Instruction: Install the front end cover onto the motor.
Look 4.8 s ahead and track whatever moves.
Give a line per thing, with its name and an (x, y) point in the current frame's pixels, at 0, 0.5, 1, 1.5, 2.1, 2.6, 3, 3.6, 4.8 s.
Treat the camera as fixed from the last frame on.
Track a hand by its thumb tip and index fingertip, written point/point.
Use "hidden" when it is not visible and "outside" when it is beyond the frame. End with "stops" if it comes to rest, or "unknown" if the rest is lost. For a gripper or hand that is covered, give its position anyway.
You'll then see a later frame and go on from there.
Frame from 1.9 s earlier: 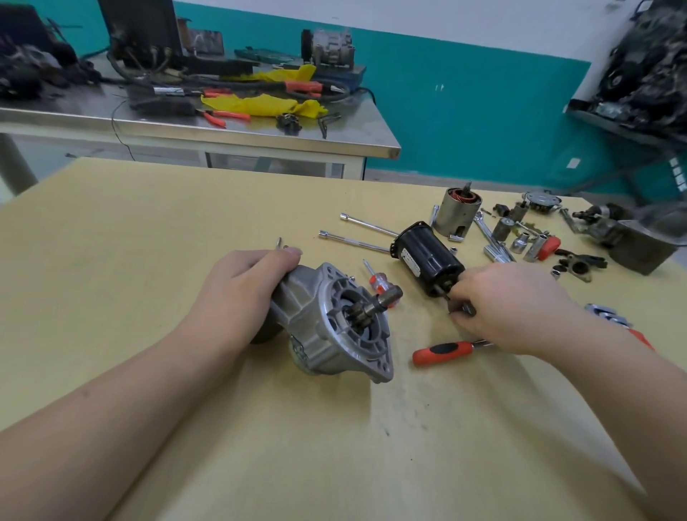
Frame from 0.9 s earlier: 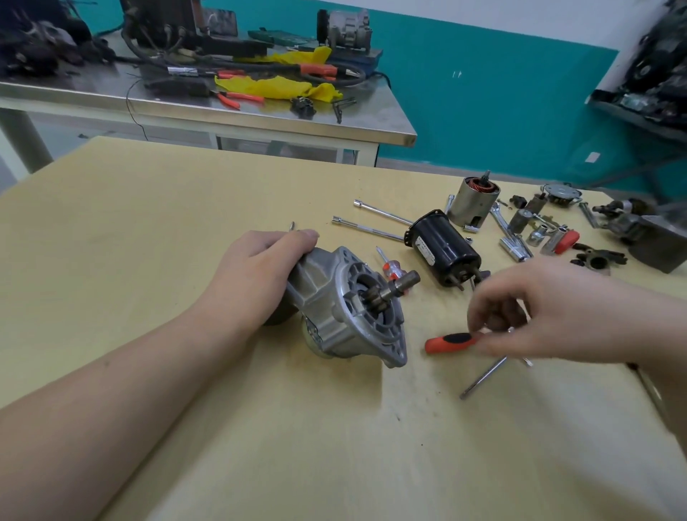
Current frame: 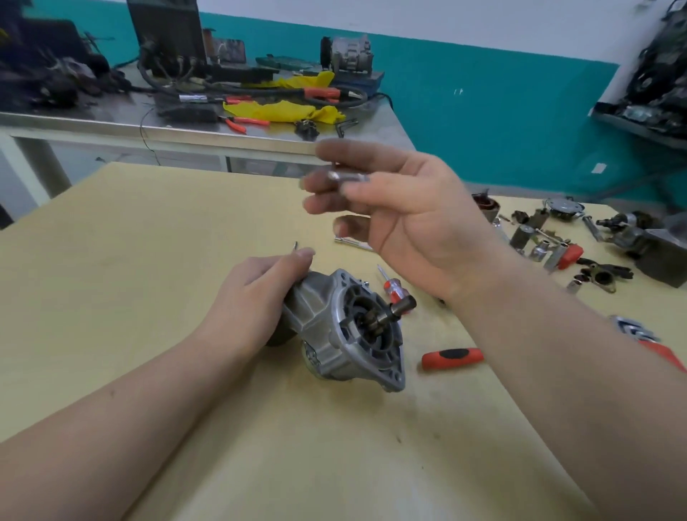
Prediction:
silver L-shaped hex key: (348, 177) (334, 212) (337, 220) (334, 223) (337, 230) (341, 230) (318, 224) (338, 220) (333, 228)
left hand: (309, 247)/(293, 301) (286, 246)/(304, 295) (291, 250)/(298, 295) (295, 244)/(298, 290) (296, 245)/(296, 292) (297, 246)/(301, 297) (300, 249)/(299, 298) (298, 237)/(304, 293) (304, 245)/(299, 290)
right hand: (343, 189)/(319, 162) (325, 225)/(322, 208) (326, 236)/(329, 225) (322, 242)/(324, 232) (316, 248)/(315, 242) (315, 246)/(313, 242) (314, 251)/(313, 246) (333, 222)/(351, 152) (363, 196)/(335, 161)

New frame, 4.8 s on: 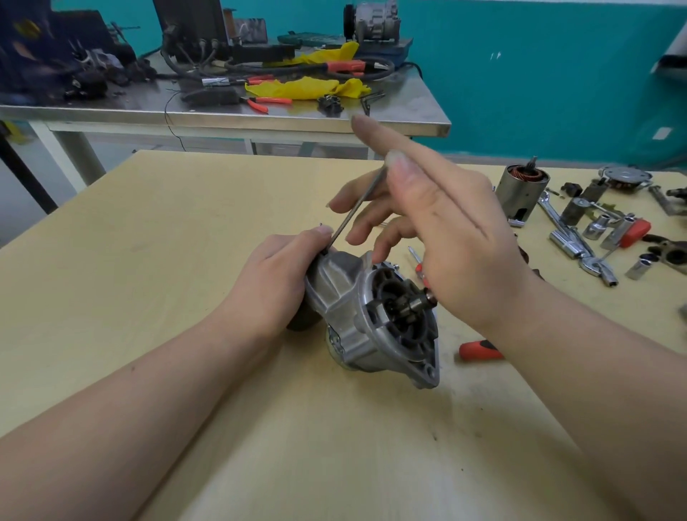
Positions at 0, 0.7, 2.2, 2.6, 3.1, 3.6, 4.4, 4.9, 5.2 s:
starter motor assembly with silver front end cover: (366, 315) (368, 315) (367, 316) (361, 302) (367, 294) (368, 300) stops
left hand: (328, 225)/(325, 274) (325, 229)/(320, 277) (326, 224)/(321, 277) (315, 222)/(302, 279) (318, 220)/(301, 271) (320, 223)/(308, 274) (320, 230)/(305, 279) (311, 218)/(315, 274) (320, 219)/(309, 276)
right hand: (393, 163)/(361, 125) (383, 163)/(369, 165) (376, 165)/(358, 200) (370, 170)/(355, 131) (362, 182)/(335, 137) (367, 183)/(336, 194) (369, 161)/(337, 160) (369, 163)/(356, 195) (369, 166)/(342, 157)

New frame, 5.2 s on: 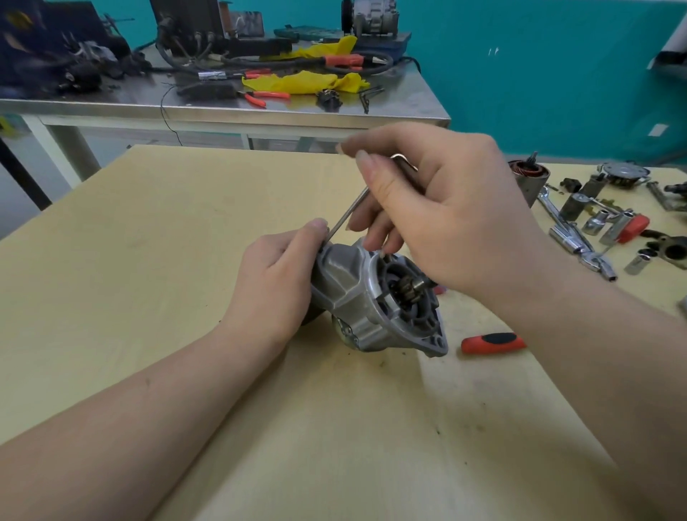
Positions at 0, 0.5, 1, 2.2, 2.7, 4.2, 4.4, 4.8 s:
left hand: (322, 213)/(310, 271) (323, 224)/(317, 267) (324, 215)/(310, 270) (321, 216)/(310, 270) (320, 222)/(307, 273) (321, 219)/(310, 268) (320, 218)/(307, 268) (324, 230)/(308, 268)
right hand: (372, 159)/(345, 150) (403, 161)/(351, 192) (398, 155)/(363, 186) (393, 125)/(417, 193) (381, 131)/(377, 154) (388, 143)/(386, 173) (410, 157)/(379, 95) (392, 139)/(359, 158)

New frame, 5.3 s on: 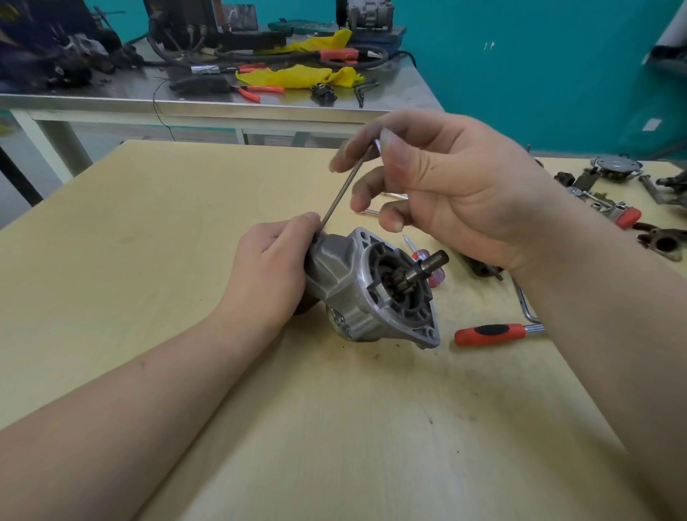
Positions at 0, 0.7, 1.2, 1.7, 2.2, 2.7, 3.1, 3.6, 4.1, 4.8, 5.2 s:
starter motor assembly with silver front end cover: (363, 285) (359, 285) (361, 286) (361, 285) (358, 276) (360, 277) (360, 278) (338, 323) (339, 330) (343, 332) (346, 332)
silver L-shaped hex key: (349, 180) (361, 196) (356, 188) (351, 191) (350, 175) (361, 180) (356, 180) (358, 152) (321, 235) hidden hidden
small dark socket screw: (317, 238) (313, 239) (311, 241) (312, 239) (308, 233) (304, 240) (301, 245) (297, 251) (304, 250) (319, 249) (323, 247)
left hand: (313, 215)/(303, 261) (302, 198)/(308, 260) (304, 204)/(303, 262) (304, 201)/(302, 260) (298, 200)/(282, 257) (302, 200)/(282, 256) (305, 207)/(291, 263) (304, 179)/(338, 264) (278, 176)/(325, 257) (287, 184)/(332, 259) (308, 199)/(347, 251)
right hand: (381, 150)/(356, 158) (366, 115)/(413, 177) (377, 121)/(367, 148) (370, 155)/(367, 154) (365, 134)/(374, 157) (369, 146)/(346, 121) (364, 148)/(353, 129) (372, 124)/(358, 97) (340, 226)/(328, 230) (337, 231)/(330, 234) (341, 233)/(333, 238)

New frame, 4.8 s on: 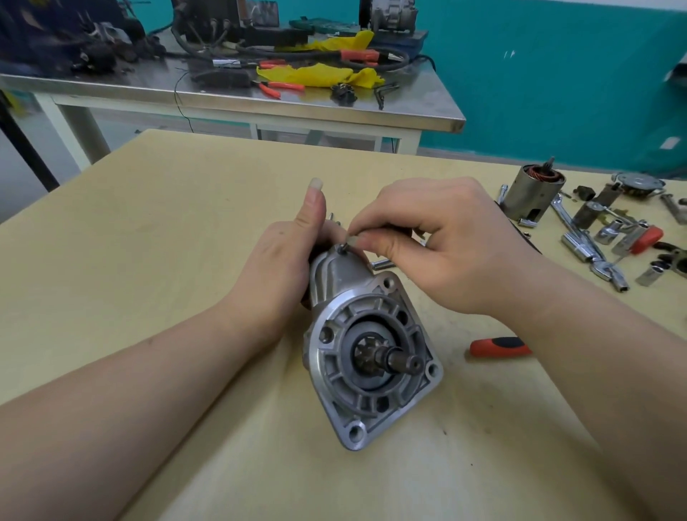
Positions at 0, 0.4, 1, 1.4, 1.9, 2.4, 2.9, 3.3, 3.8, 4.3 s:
starter motor assembly with silver front end cover: (361, 335) (363, 335) (360, 330) (343, 344) (346, 346) (343, 349) (355, 338) (357, 337) (324, 356) (326, 356)
left hand: (314, 182)/(352, 261) (335, 199)/(367, 253) (323, 191)/(351, 263) (338, 187)/(364, 265) (344, 189)/(370, 268) (334, 198)/(363, 270) (318, 194)/(343, 260) (339, 191)/(343, 264) (333, 203)/(364, 283) (337, 202)/(361, 278)
right hand: (362, 232)/(354, 235) (366, 235)/(357, 239) (354, 236)/(352, 245) (365, 245)/(356, 248) (363, 241)/(352, 243) (362, 245)/(360, 251) (348, 247)/(353, 252) (352, 238)/(350, 244) (360, 250)/(348, 251) (359, 245)/(347, 249)

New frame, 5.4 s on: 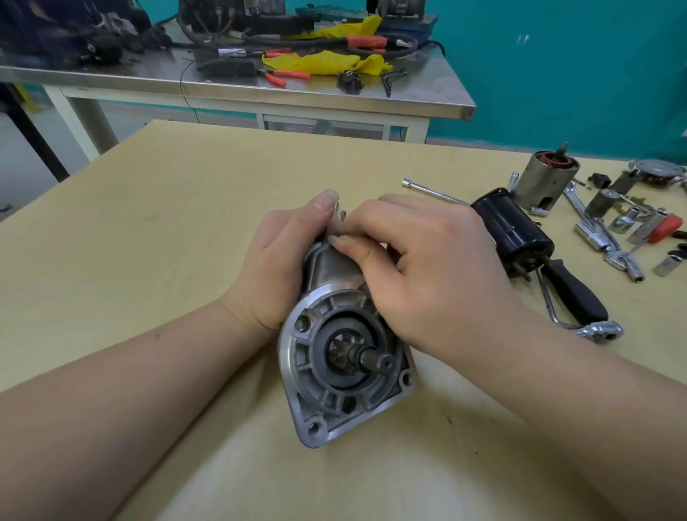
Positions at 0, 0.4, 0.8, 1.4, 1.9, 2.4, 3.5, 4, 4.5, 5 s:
starter motor assembly with silver front end cover: (340, 335) (307, 345) (309, 343) (308, 296) (299, 288) (298, 289) (341, 216) (303, 203) (298, 205) (295, 201)
long steel bolt: hidden (392, 248) (390, 248) (379, 231) (331, 247) hidden (357, 201) (298, 226) (301, 222) (304, 214)
long steel bolt: (388, 254) (388, 254) (381, 264) (394, 271) hidden hidden hidden hidden hidden hidden
left hand: (338, 197)/(336, 258) (335, 238)/(338, 265) (327, 238)/(345, 272) (292, 207)/(313, 238) (281, 204)/(300, 231) (277, 205)/(300, 227) (299, 151)/(376, 182) (281, 162)/(329, 175) (294, 170)/(354, 192) (282, 168)/(340, 185)
right hand: (347, 236)/(344, 243) (426, 194)/(401, 185) (387, 246)/(377, 242) (376, 230)/(361, 201) (366, 238)/(358, 242) (326, 259)/(318, 233) (338, 238)/(363, 168) (312, 245)/(353, 159) (325, 215)/(321, 211) (336, 219)/(335, 231)

